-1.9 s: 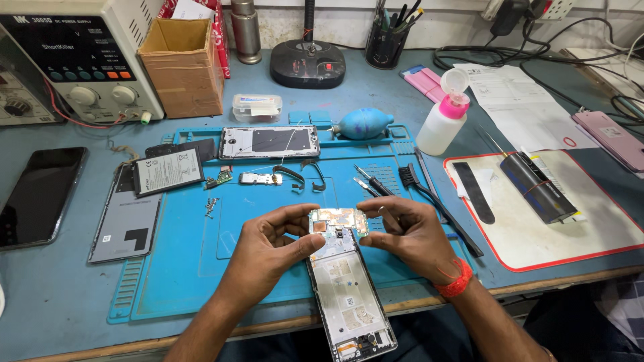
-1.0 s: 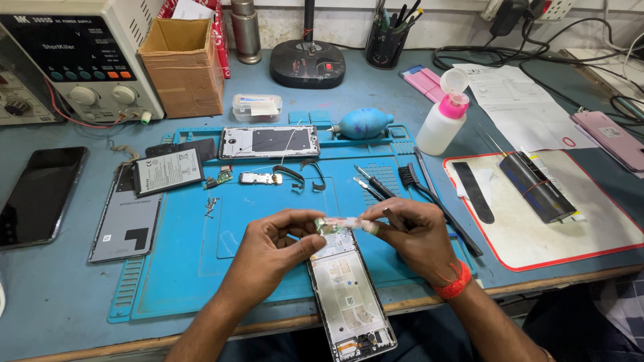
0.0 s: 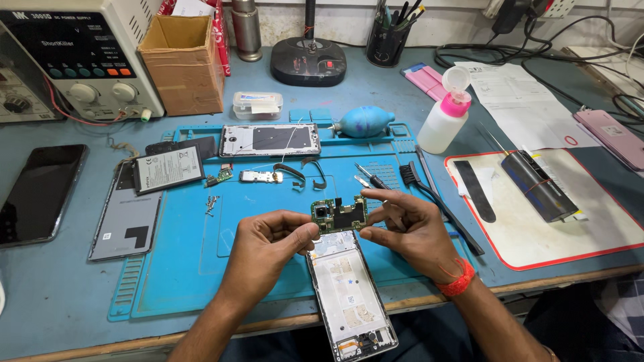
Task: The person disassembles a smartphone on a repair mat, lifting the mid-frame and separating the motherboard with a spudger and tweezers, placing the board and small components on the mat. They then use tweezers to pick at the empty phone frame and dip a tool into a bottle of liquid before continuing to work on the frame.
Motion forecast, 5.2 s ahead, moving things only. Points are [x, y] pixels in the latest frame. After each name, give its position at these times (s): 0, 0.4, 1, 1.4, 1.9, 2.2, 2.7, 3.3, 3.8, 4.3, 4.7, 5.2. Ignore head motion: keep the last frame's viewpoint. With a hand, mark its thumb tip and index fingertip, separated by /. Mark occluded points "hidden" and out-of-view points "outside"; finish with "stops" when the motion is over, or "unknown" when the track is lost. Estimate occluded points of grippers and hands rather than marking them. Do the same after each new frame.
green phone motherboard: [338, 214] [338, 214] [338, 214] [338, 216] [338, 222] [338, 222] [339, 225] [339, 226] [341, 223] [341, 224] [336, 228] [232, 177]
left hand: [312, 227]/[317, 223] [312, 227]/[317, 221] [312, 226]/[316, 222] [313, 230]/[310, 215] [318, 236]/[321, 205] [316, 235]/[320, 206] [322, 244]/[326, 208] [318, 237]/[325, 211] [332, 258]/[328, 203] [334, 253]/[328, 200] [322, 258]/[322, 211] [234, 204]/[210, 169]
right hand: [364, 236]/[362, 190] [363, 237]/[362, 191] [362, 237]/[361, 191] [363, 236]/[362, 194] [362, 235]/[360, 192] [362, 240]/[359, 191] [360, 241]/[357, 196] [357, 248]/[353, 198] [358, 244]/[354, 196] [358, 248]/[355, 199] [356, 252]/[351, 202] [356, 246]/[354, 194]

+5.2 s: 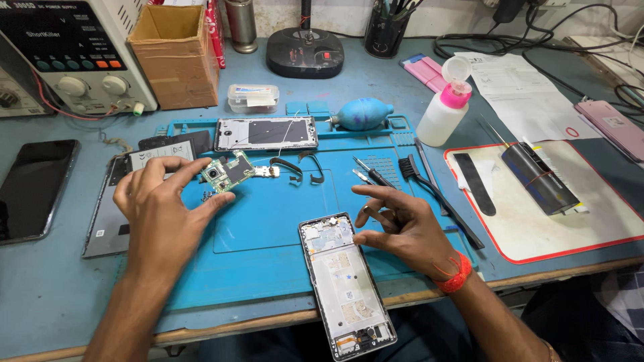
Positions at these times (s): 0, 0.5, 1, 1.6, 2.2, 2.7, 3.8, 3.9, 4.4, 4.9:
metal tweezers: hidden hidden hidden hidden hidden [405, 192] [413, 200] [418, 198] [401, 195] [408, 190]
left hand: [231, 199]/[206, 164] [228, 202]/[211, 169] [227, 200]/[209, 172] [230, 200]/[214, 173] [233, 199]/[213, 164] [251, 191]/[242, 158] [342, 316]/[351, 297] [342, 316]/[351, 299] [338, 313]/[344, 301] [343, 314]/[350, 300]
right hand: [355, 241]/[352, 188] [356, 242]/[351, 190] [357, 230]/[352, 192] [360, 227]/[352, 198] [364, 222]/[358, 191] [397, 196]/[374, 211] [408, 190]/[383, 202] [408, 191]/[384, 199] [382, 199]/[382, 187] [388, 197]/[389, 187]

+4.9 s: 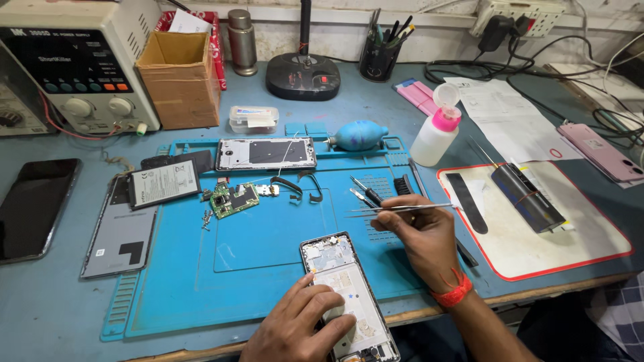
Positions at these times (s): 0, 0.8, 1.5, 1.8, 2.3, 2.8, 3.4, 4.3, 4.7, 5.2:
metal tweezers: [402, 208] [502, 119] [501, 111] [503, 111] [503, 118] [435, 181] [403, 211] stops
right hand: [383, 215]/[384, 205] [487, 113]/[488, 114] [483, 102]/[487, 108] [482, 101]/[486, 106] [488, 109]/[491, 108] [425, 182]/[426, 181] [383, 220]/[385, 217] [382, 223]/[385, 218] stops

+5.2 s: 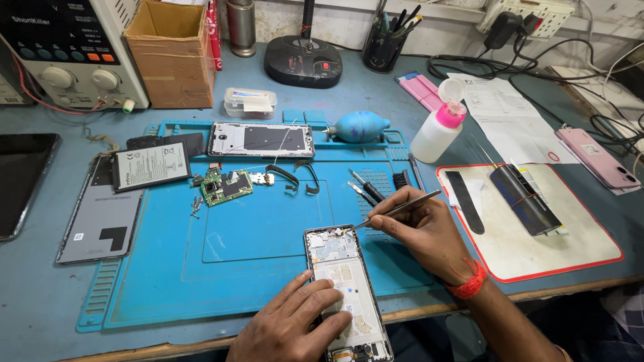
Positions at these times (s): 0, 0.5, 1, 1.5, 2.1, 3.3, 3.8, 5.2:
metal tweezers: [399, 209] [398, 209] [399, 209] [400, 210] [413, 216] [417, 208] [381, 250] [381, 250]
black flat spudger: [419, 179] [419, 179] [419, 179] [419, 179] [419, 179] [419, 179] [419, 179] [520, 88]
right hand: [376, 221]/[378, 213] [375, 221]/[377, 213] [375, 220]/[378, 214] [378, 220]/[381, 212] [390, 221]/[398, 210] [415, 200]/[408, 192] [405, 209]/[413, 201] [515, 80]/[547, 73]

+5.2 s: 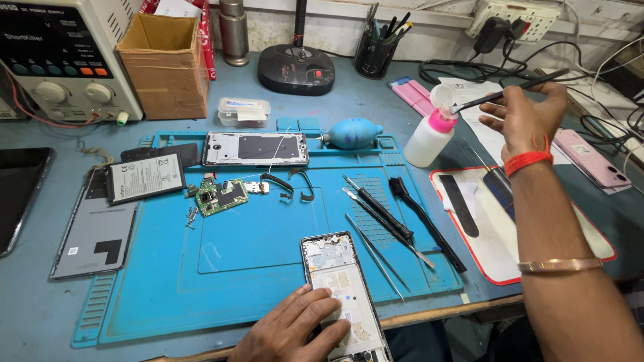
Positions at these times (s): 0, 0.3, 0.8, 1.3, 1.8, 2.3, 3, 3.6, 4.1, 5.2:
open phone frame with silver interior: [343, 302] [343, 302] [343, 302] [347, 310] [354, 310] [356, 310] [356, 310] [356, 311] [347, 313] [347, 312]
black flat spudger: [509, 92] [497, 98] [472, 129] [373, 205] [363, 205] [364, 204] [363, 204] [380, 194] [446, 186] [410, 190]
right hand: [505, 83]/[536, 76] [498, 82]/[514, 84] [480, 119]/[479, 120] [377, 195]/[380, 181] [365, 196]/[369, 180] [367, 194]/[372, 178] [364, 195]/[370, 179] [390, 178]/[394, 160] [441, 186]/[454, 177] [394, 222]/[402, 203]

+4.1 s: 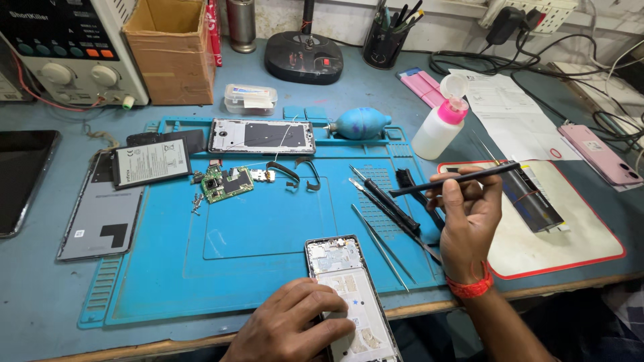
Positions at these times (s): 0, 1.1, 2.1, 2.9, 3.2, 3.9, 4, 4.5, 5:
open phone frame with silver interior: [350, 304] [350, 303] [351, 303] [350, 303] [331, 301] [333, 308] stops
metal tweezers: [382, 246] [382, 246] [379, 235] [419, 214] [414, 236] [399, 280] [398, 280] [388, 288] [388, 288]
black flat spudger: [455, 179] [418, 182] [396, 202] stops
left hand: [336, 338]/[345, 324] [338, 338]/[345, 324] [336, 341]/[346, 326] [337, 339]/[336, 321] [320, 324]/[306, 322] [323, 329]/[319, 327] stops
right hand: [448, 180]/[462, 171] [399, 215]/[408, 196] [385, 247]/[394, 244] [412, 213]/[400, 210] [410, 233]/[399, 222] [398, 281]/[390, 262] [395, 279]/[387, 262] [384, 289]/[381, 268] [384, 290]/[383, 269]

